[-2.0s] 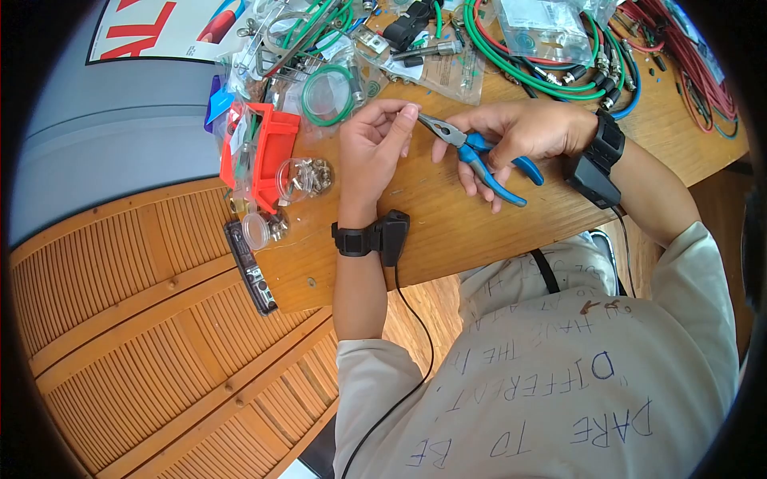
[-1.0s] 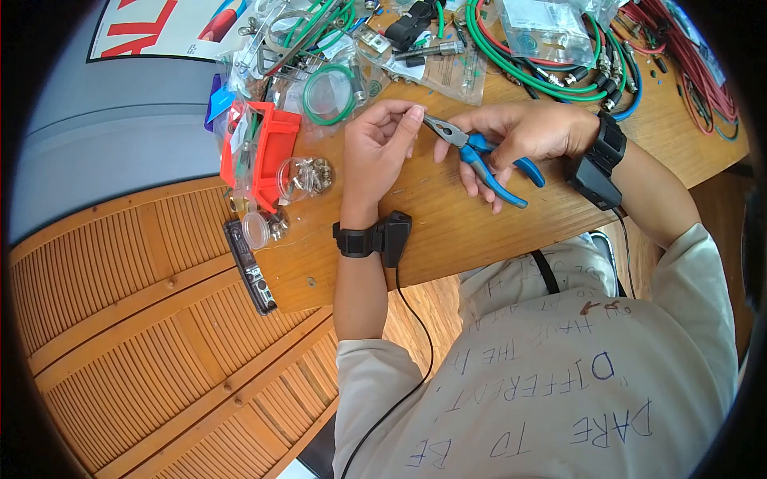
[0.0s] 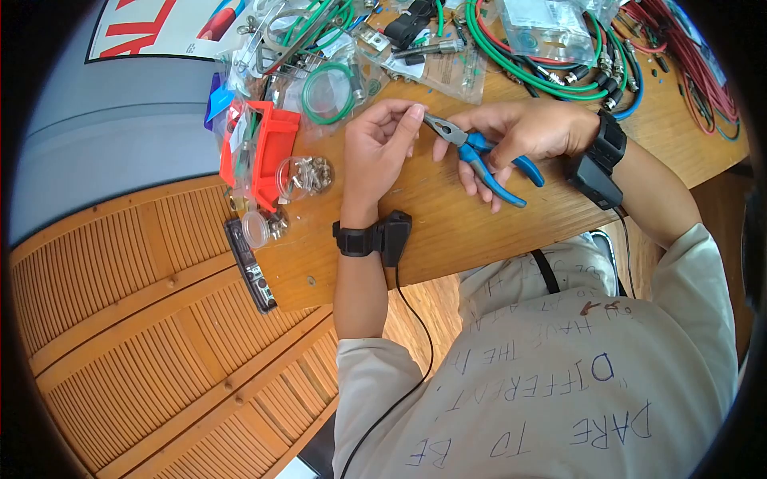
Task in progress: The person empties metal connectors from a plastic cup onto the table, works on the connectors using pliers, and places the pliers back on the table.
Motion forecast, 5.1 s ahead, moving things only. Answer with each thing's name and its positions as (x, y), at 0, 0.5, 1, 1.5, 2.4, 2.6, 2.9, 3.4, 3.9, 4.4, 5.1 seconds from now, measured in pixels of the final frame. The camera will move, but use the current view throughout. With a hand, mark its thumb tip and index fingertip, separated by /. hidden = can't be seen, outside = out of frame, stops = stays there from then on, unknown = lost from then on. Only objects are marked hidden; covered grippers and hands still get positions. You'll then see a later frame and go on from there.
small metal connector: (424, 115) (392, 101) (405, 110) (405, 114) (408, 112) (399, 109) (405, 113) stops
left hand: (417, 108)/(425, 109) (382, 101)/(388, 90) (400, 108)/(403, 99) (391, 106)/(406, 104) (394, 107)/(405, 100) (385, 103)/(396, 97) (398, 108)/(406, 102) (410, 116)/(405, 109) (416, 119)/(407, 109) stops

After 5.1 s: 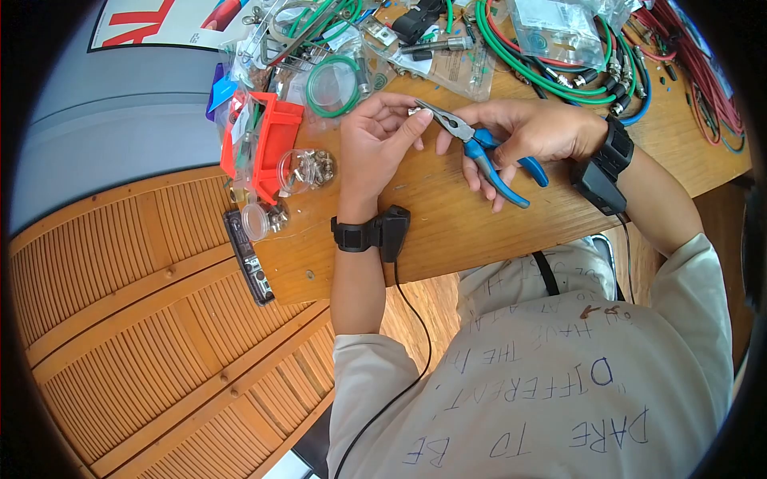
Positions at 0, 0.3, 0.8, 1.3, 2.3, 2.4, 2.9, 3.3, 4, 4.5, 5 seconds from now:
small metal connector: (415, 110) (415, 111) (416, 111) (400, 103) (401, 104) (400, 104) (398, 104) (405, 105) stops
left hand: (426, 115)/(418, 101) (425, 115)/(419, 102) (428, 114)/(420, 103) (408, 103)/(406, 94) (405, 107)/(408, 94) (403, 107)/(406, 95) (402, 105)/(403, 93) (410, 107)/(409, 96) (406, 102)/(408, 96) (412, 104)/(410, 97) (412, 104)/(412, 98)
right hand: (500, 172)/(445, 156) (500, 171)/(445, 155) (499, 171)/(446, 154) (499, 172)/(445, 156) (503, 188)/(444, 164) (502, 186)/(443, 164) (500, 181)/(442, 162) stops

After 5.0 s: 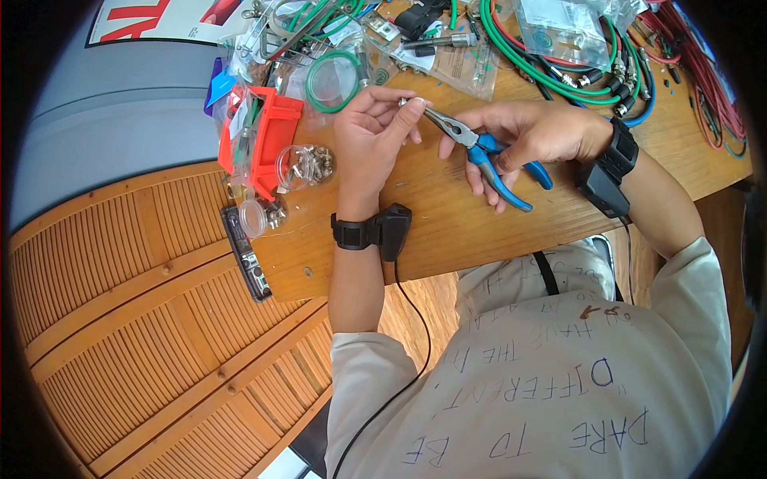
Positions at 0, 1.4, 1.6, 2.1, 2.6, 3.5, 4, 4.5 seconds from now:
small metal connector: (407, 102) (407, 102) (407, 102) (408, 101) (401, 93) (392, 89) (407, 100) (410, 103)
left hand: (415, 100)/(415, 94) (424, 102)/(416, 95) (423, 102)/(415, 96) (422, 101)/(415, 95) (408, 94)/(409, 78) (391, 93)/(394, 79) (401, 98)/(408, 90) (408, 105)/(413, 90)

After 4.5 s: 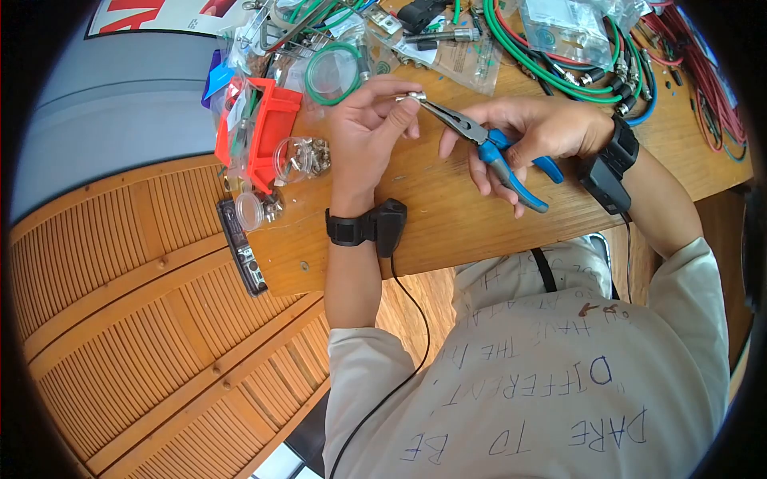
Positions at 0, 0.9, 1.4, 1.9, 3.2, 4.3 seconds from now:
blue-handled needle-nose pliers: (489, 141) (488, 141) (489, 128) (489, 125) (491, 119) (491, 118)
small metal connector: (412, 96) (422, 96) (346, 125) (291, 153) hidden hidden
left hand: (410, 97)/(416, 83) (413, 97)/(427, 85) (390, 90)/(391, 83) (290, 163)/(283, 161) (407, 76)/(399, 62) (429, 74)/(423, 63)
right hand: (518, 193)/(447, 157) (512, 181)/(447, 156) (524, 173)/(444, 139) (521, 172)/(446, 136) (511, 160)/(448, 132) (513, 155)/(448, 130)

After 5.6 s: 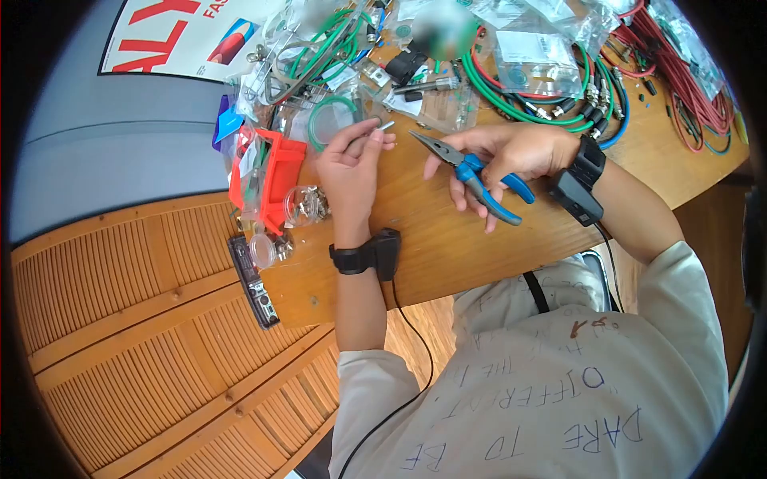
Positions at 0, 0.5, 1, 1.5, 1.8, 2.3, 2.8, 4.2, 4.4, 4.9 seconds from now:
small metal connector: (386, 126) (409, 122) (415, 123) stops
small metal connector: hidden hidden hidden (383, 113) (395, 133) (407, 140) (416, 145) (410, 140) (406, 140) (397, 140)
left hand: (377, 132)/(375, 118) (407, 135)/(401, 119) (392, 108)/(378, 103) (385, 121)/(378, 109) (396, 140)/(399, 124) (405, 146)/(414, 128) (415, 151)/(422, 130) (410, 148)/(416, 125) (411, 151)/(416, 129) (399, 146)/(398, 133)
right hand: (487, 197)/(430, 178) (486, 196)/(431, 179) (488, 195)/(432, 178) (486, 198)/(433, 180) (486, 198)/(431, 180) (483, 200)/(431, 182) (483, 201)/(433, 185) (486, 211)/(432, 190) (490, 216)/(431, 190) (491, 216)/(431, 188)

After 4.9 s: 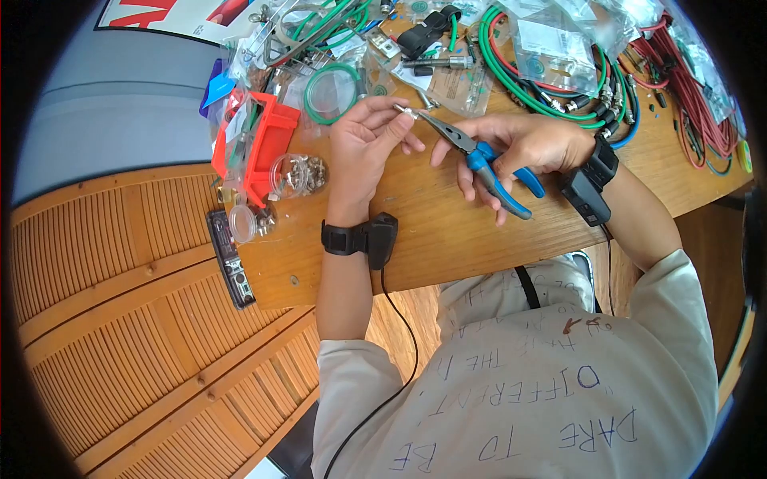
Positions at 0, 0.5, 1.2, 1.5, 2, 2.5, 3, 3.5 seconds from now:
blue-handled needle-nose pliers: (477, 152) (477, 154) (468, 158) (464, 160) (463, 158) (468, 148) (470, 147) (470, 136)
small metal connector: (405, 111) (404, 111) (409, 113) (400, 110) (414, 106) (347, 146) (290, 169) hidden
left hand: (407, 117)/(406, 104) (409, 115)/(405, 103) (416, 118)/(417, 110) (411, 114)/(410, 106) (418, 116)/(424, 111) (355, 147)/(344, 139) (286, 174)/(278, 175) (287, 168)/(280, 165)
right hand: (502, 201)/(438, 166) (499, 197)/(438, 166) (494, 190)/(436, 168) (491, 191)/(430, 163) (492, 189)/(427, 156) (501, 184)/(433, 150) (494, 177)/(437, 153) (477, 166)/(437, 137)

